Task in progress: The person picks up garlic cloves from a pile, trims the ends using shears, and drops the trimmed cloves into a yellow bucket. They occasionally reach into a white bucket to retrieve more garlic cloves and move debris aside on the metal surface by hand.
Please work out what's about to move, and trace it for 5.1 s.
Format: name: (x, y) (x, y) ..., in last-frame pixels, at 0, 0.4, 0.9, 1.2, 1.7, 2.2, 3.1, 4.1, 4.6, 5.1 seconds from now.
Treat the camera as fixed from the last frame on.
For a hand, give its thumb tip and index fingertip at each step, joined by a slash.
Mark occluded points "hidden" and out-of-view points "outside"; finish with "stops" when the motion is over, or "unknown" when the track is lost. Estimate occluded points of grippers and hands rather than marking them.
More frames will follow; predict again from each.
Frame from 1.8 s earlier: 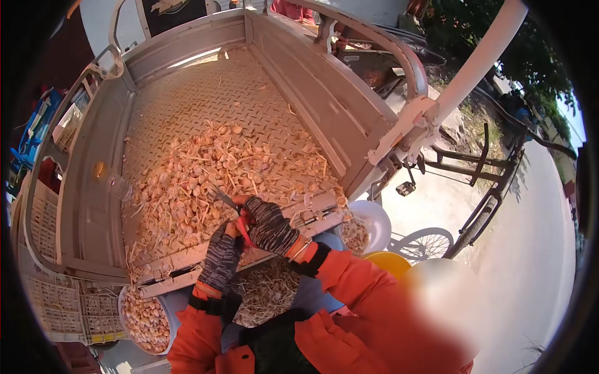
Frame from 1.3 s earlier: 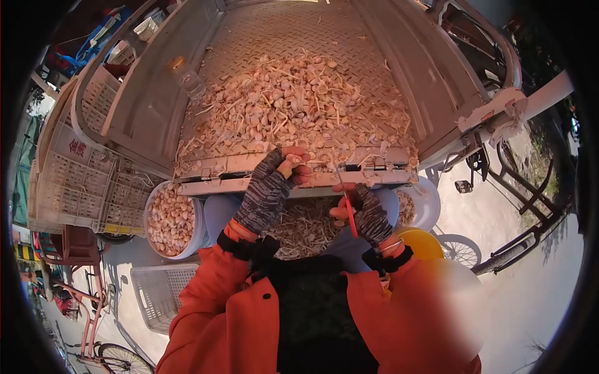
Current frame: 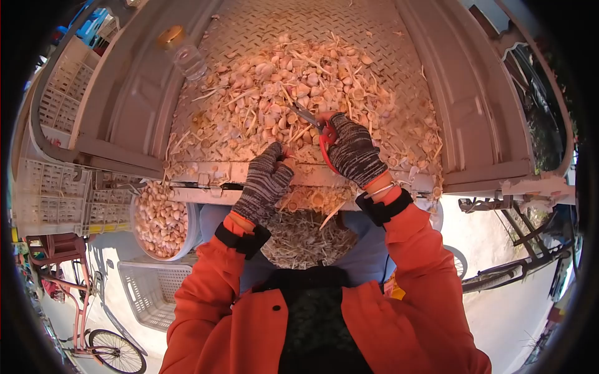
red-handled shears: (319, 128) (355, 146) (319, 132) (324, 124) (355, 142) (324, 138) (377, 271) (348, 243) (360, 211) (372, 177)
handful of garlic cloves: (282, 154) (294, 156) (292, 150) (302, 140) (301, 149) (246, 200) hidden hidden hidden hidden
pale garlic clove: hidden hidden hidden hidden hidden hidden (201, 235) (311, 287) hidden hidden
left hand: (289, 161)/(289, 156) (293, 147)/(300, 152) (289, 142)/(296, 140) (302, 149)/(301, 134) (310, 150)/(311, 148) (238, 188)/(245, 188) (193, 231)/(195, 215) (310, 288)/(318, 275) (390, 271)/(404, 256) (301, 147)/(302, 130)
right hand: (321, 141)/(320, 122) (348, 150)/(344, 129) (324, 141)/(325, 126) (325, 134)/(328, 120) (340, 149)/(348, 125) (326, 148)/(326, 130) (358, 271)/(376, 245) (344, 251)/(350, 236) (332, 241)/(337, 228) (360, 184)/(369, 162)

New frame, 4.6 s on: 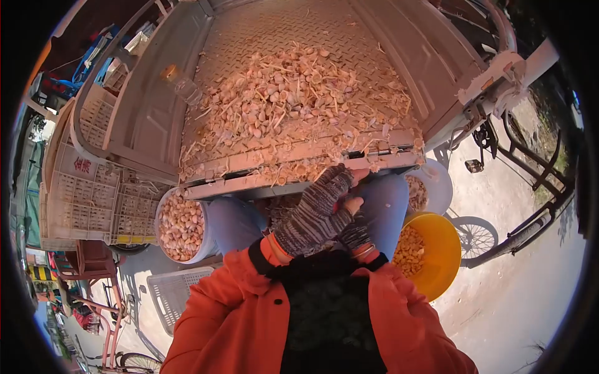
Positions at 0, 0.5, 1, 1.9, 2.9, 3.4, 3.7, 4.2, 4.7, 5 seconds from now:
red-handled shears: (332, 166) (335, 135) (293, 113) (244, 164) (296, 173) (317, 172) (353, 129) (338, 109) (344, 123) (345, 131)
pinkish garlic clove: hidden hidden hidden hidden (273, 163) (288, 158) (285, 146) hidden hidden hidden
garlic clove with loose skin: hidden hidden hidden hidden hidden hidden hidden hidden (296, 125) (302, 144)
left hand: (356, 198)/(362, 178) (279, 131)/(278, 119) (237, 139)/(239, 137) (270, 154)/(274, 152) (267, 166)/(270, 156) (281, 160)/(286, 150) (282, 143)/(289, 137) (314, 123)/(313, 116) (294, 122)/(298, 134) (292, 134)/(298, 140)
right hand: (329, 213)/(330, 199) (327, 144)/(330, 123) (298, 115)/(299, 107) (261, 165)/(241, 152) (306, 176)/(297, 160) (313, 173)/(313, 160) (345, 136)/(346, 121) (339, 116)/(335, 105) (332, 121)/(331, 114) (324, 135)/(328, 118)

